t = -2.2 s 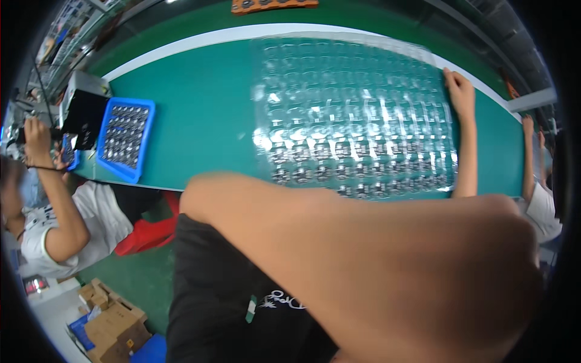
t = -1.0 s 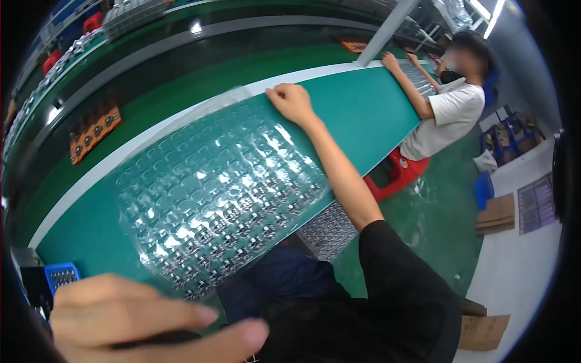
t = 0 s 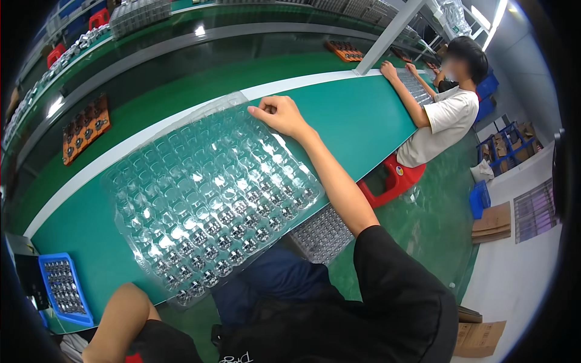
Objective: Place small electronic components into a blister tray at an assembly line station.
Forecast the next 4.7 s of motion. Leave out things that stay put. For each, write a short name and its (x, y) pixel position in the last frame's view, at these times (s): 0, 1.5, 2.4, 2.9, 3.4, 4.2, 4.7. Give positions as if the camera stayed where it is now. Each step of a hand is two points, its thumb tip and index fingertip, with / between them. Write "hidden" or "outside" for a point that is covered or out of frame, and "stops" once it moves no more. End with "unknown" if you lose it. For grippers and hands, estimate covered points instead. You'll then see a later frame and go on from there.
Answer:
clear plastic blister tray partly filled with components: (209, 192) (215, 191) (217, 188) (211, 198) (206, 191) (196, 197) (181, 207)
right hand: (250, 110)/(263, 116) (250, 115)/(269, 122) (253, 114)/(266, 123) (258, 108)/(276, 118) (267, 107)/(289, 117) (265, 95)/(277, 117) (266, 100)/(277, 119)

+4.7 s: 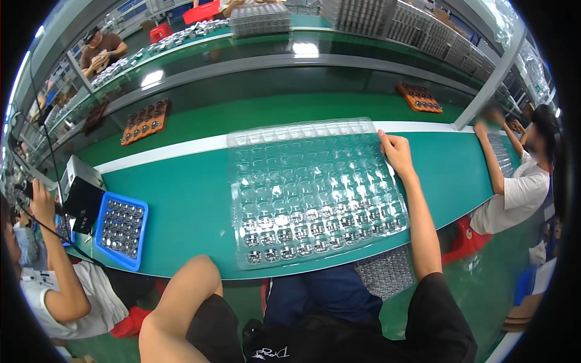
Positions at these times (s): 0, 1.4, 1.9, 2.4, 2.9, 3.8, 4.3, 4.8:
right hand: (380, 131)/(383, 151) (388, 131)/(389, 135) (388, 132)/(389, 130) (386, 134)/(388, 133) stops

